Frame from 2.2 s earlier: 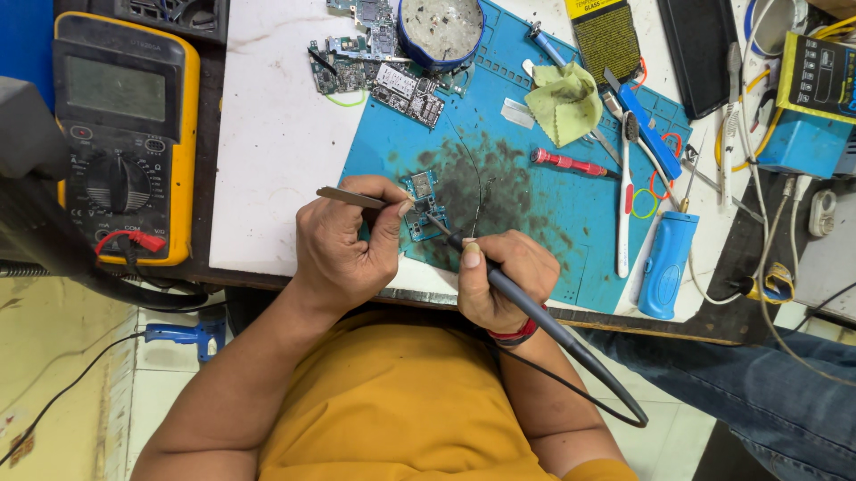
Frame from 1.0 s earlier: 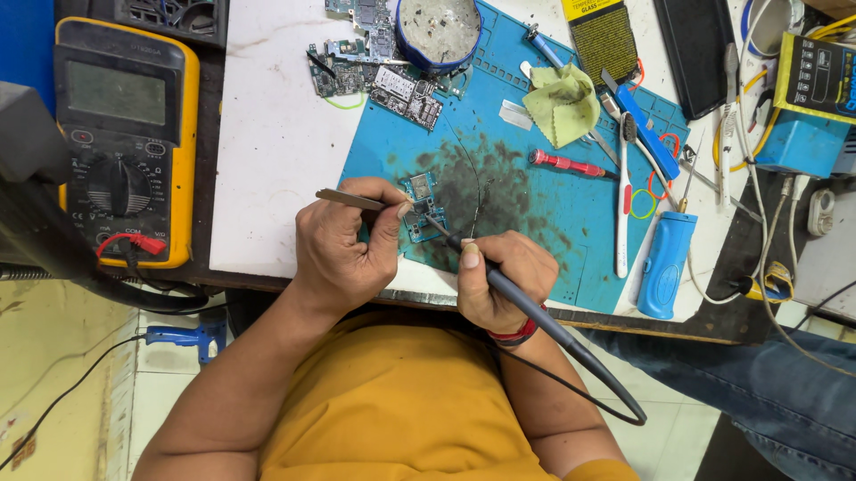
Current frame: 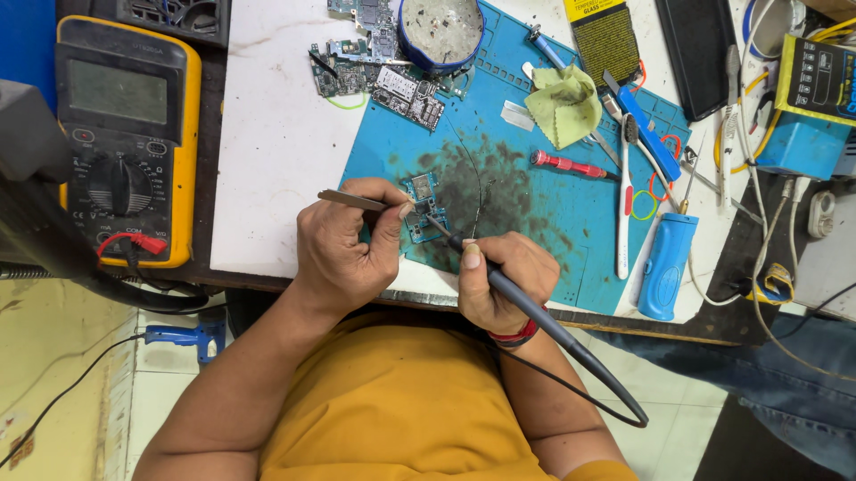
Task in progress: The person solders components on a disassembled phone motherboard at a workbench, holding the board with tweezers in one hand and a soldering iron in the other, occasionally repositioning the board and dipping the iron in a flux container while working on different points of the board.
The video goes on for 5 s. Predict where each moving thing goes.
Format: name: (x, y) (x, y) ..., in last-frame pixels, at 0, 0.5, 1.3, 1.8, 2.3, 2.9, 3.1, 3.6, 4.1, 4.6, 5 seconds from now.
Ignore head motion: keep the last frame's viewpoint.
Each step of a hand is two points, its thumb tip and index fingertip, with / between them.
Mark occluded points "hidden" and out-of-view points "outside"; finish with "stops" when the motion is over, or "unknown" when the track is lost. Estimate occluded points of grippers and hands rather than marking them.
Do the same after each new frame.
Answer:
dark gray soldering iron: (515, 294) (516, 294) (514, 294) (474, 244) (486, 240) (513, 295) stops
metal tweezers: (366, 203) (367, 203) (365, 203) (359, 197) (341, 194) (358, 205) (362, 205) stops
left hand: (408, 201)/(396, 201) (409, 200)/(397, 201) (407, 201)/(395, 201) (402, 196)/(391, 194) (393, 192)/(382, 185) (404, 199)/(396, 194) stops
right hand: (472, 242)/(474, 250) (472, 242)/(474, 250) (468, 241)/(471, 247) (430, 230)/(458, 202) (464, 216)/(489, 181) (470, 254)/(480, 249) stops

